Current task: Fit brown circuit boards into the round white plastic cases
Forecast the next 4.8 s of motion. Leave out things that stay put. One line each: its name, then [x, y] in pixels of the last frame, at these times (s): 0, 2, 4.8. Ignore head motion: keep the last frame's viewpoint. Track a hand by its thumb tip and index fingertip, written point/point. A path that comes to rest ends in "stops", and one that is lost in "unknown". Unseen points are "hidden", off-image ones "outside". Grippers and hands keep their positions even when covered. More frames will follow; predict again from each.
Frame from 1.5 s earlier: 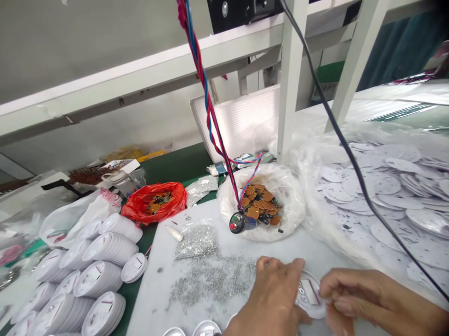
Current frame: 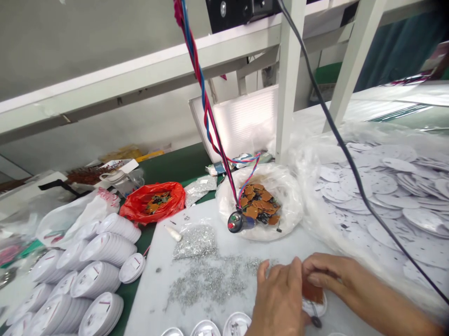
left hand: [307, 320]/[301, 262] [310, 293]/[306, 282] outside/[273, 277]
right hand: [302, 272]/[310, 293] [316, 278]/[301, 283] [286, 310]/[292, 330]

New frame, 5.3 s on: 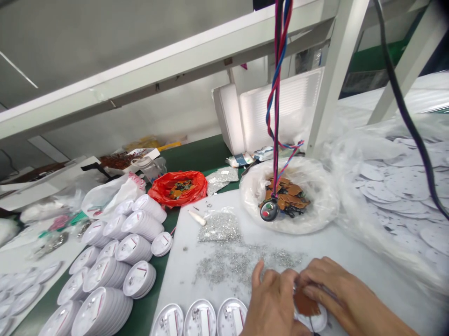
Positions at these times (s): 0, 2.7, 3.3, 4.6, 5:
left hand: [314, 335]/[298, 280] outside/[272, 298] outside/[271, 293] [275, 315]/[278, 308] outside/[232, 301]
right hand: [304, 284]/[305, 304] [275, 301]/[280, 321] [274, 297]/[278, 316] unknown

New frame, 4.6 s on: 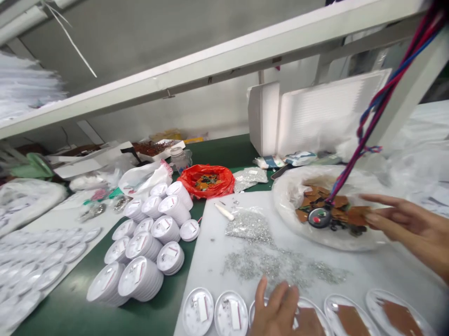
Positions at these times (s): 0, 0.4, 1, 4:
left hand: [309, 323]/[311, 317] outside/[262, 297] outside/[270, 302] outside/[238, 291]

